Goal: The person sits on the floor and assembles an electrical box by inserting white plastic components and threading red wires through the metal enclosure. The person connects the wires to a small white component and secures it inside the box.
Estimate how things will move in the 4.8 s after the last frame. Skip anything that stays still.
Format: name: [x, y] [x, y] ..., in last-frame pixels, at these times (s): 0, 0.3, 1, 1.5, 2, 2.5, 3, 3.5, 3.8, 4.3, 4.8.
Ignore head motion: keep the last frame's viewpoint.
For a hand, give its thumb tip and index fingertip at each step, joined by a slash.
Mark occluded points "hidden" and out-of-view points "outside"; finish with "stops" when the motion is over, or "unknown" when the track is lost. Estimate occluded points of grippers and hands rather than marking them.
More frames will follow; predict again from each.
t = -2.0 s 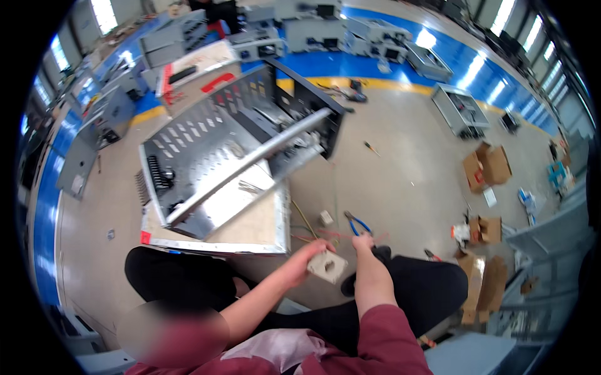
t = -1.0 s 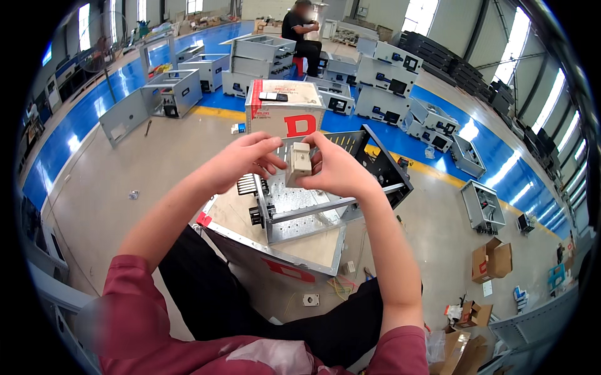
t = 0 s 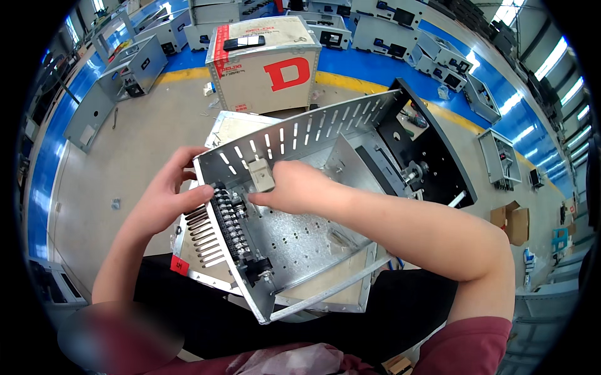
white plastic current transformer block: [261, 174] [272, 173] stops
white plastic current transformer block: hidden hidden hidden hidden hidden hidden [392, 338] [336, 274] [305, 197] [293, 202] [307, 196]
left hand: [213, 190]/[211, 156] [215, 192]/[216, 159] [216, 190]/[213, 158] [198, 228]/[189, 183] [265, 307]/[289, 304] [292, 328]/[298, 322] [304, 371]/[296, 366] [289, 295]/[278, 220] [306, 336]/[303, 319] outside outside/[312, 369]
right hand: [258, 203]/[286, 189] [269, 201]/[294, 190] [272, 198]/[298, 185] [455, 349]/[450, 329] [370, 287]/[370, 276] [331, 297]/[327, 283] [404, 351]/[403, 318] [351, 295]/[340, 244] [326, 216]/[312, 174] [296, 217]/[304, 171] [294, 185]/[321, 172]

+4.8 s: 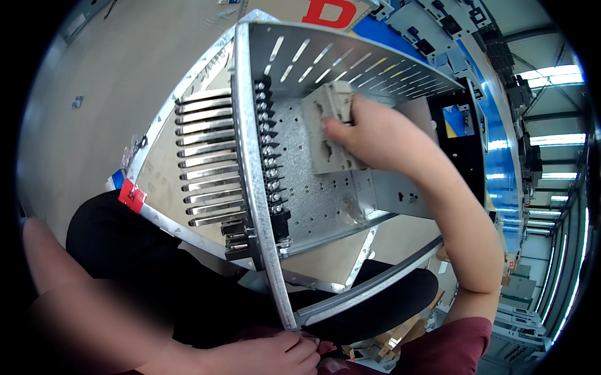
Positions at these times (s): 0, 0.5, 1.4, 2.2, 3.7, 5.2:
white plastic current transformer block: [335, 145] [340, 146] [315, 158] [317, 154] [322, 166] [329, 166]
left hand: [294, 373]/[298, 360] [296, 370]/[301, 354] [286, 363]/[288, 351] [281, 356]/[280, 346] [276, 345]/[285, 333] [264, 339]/[263, 330]
right hand: [328, 125]/[356, 124] [336, 122]/[360, 134] [295, 130]/[327, 121] [311, 149]/[343, 150] [305, 144]/[351, 159] [318, 139]/[355, 151]

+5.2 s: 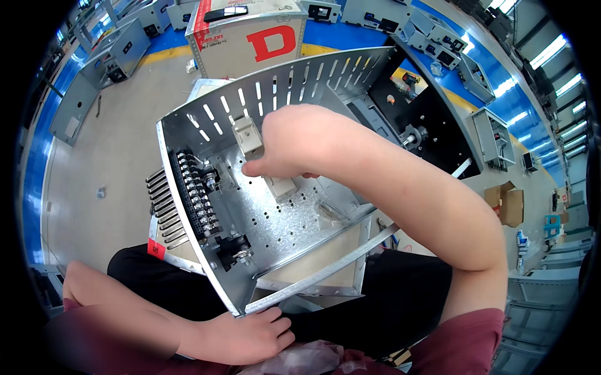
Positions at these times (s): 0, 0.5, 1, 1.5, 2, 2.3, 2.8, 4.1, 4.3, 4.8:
white plastic current transformer block: hidden [397, 216] [354, 224] [394, 268] [335, 125] [308, 134] [305, 147] [293, 148] [294, 146] [293, 116]
left hand: [278, 346]/[276, 338] [271, 345]/[250, 337] [260, 332]/[237, 324] [257, 344]/[255, 339] [259, 358]/[259, 349] [264, 370]/[260, 361] [272, 367]/[263, 359] [265, 353]/[259, 346] [265, 351]/[261, 345] [270, 353]/[264, 347]
right hand: [257, 166]/[298, 162] [486, 212]/[494, 219] [359, 236]/[368, 221] [403, 281]/[406, 268] [342, 151]/[362, 126] [310, 142]/[340, 132] [300, 142]/[322, 143] [312, 165]/[288, 130] [318, 160]/[293, 128] [334, 132]/[297, 82]

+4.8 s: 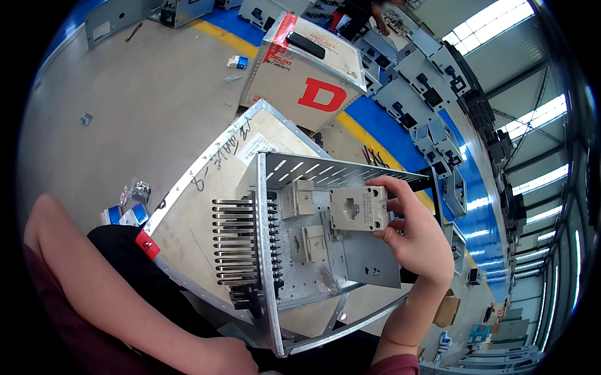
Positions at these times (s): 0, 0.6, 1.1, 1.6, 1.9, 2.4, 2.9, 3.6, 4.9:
white plastic current transformer block: [358, 208] [335, 216] [326, 217] [323, 211] [323, 213] [324, 216] stops
left hand: outside/[228, 373] [233, 374]/[225, 370] [231, 373]/[226, 367] [231, 372]/[225, 368] [231, 372]/[225, 367] [226, 364]/[228, 361] [227, 364]/[228, 360] [222, 368]/[216, 362] [228, 355]/[226, 346]
right hand: [377, 232]/[374, 184] [353, 233]/[344, 197] [336, 240]/[330, 198] [324, 259]/[320, 222] [330, 257]/[322, 211] [332, 236]/[332, 207] [332, 234]/[335, 205] [388, 202]/[380, 204] [389, 288]/[398, 293]

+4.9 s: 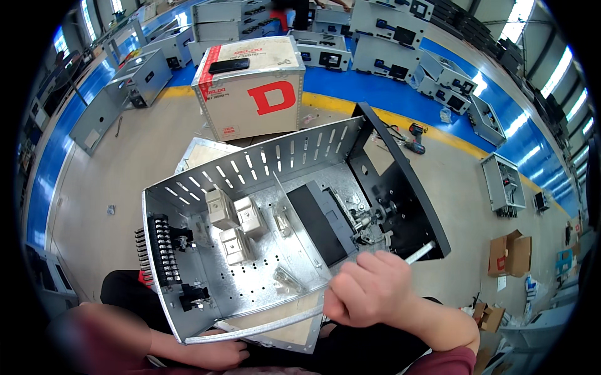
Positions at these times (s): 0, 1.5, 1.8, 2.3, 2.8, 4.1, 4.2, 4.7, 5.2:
red wire: hidden hidden hidden [348, 299] [348, 299] hidden hidden [470, 301] outside
green wire: hidden hidden hidden [363, 260] [365, 264] [400, 276] [400, 276] [400, 276] hidden
left hand: [237, 363]/[236, 356] [239, 358]/[233, 357] [228, 364]/[219, 362] [226, 368]/[216, 362] [236, 362]/[229, 356] [273, 372]/[262, 366] [274, 372]/[264, 366] outside outside
right hand: [336, 283]/[351, 289] [330, 304]/[333, 289] [418, 308]/[434, 265] [357, 293]/[362, 291] [354, 289]/[356, 291] [361, 322]/[358, 321] [365, 320]/[363, 318] [467, 303]/[470, 300] outside

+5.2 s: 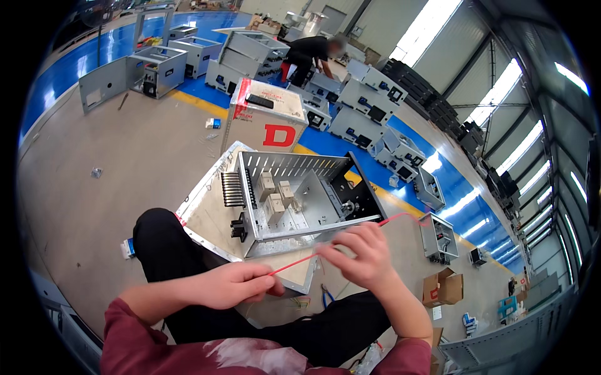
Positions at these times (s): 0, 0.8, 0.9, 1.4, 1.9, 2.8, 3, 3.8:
red wire: [315, 255] [305, 219] [302, 203] [279, 173] [282, 175] [288, 169] stops
left hand: [270, 278]/[278, 289] [213, 247]/[214, 245] [213, 221]/[211, 221] [220, 163]/[217, 163] [213, 162]/[219, 155] [205, 182]/[220, 166] [202, 183]/[216, 167] unknown
right hand: [336, 254]/[323, 246] [370, 188]/[355, 191] [361, 178]/[350, 177] [318, 171]/[316, 179] [308, 179]/[307, 189] [310, 191]/[308, 200] [314, 191]/[310, 200] [314, 189]/[313, 194]

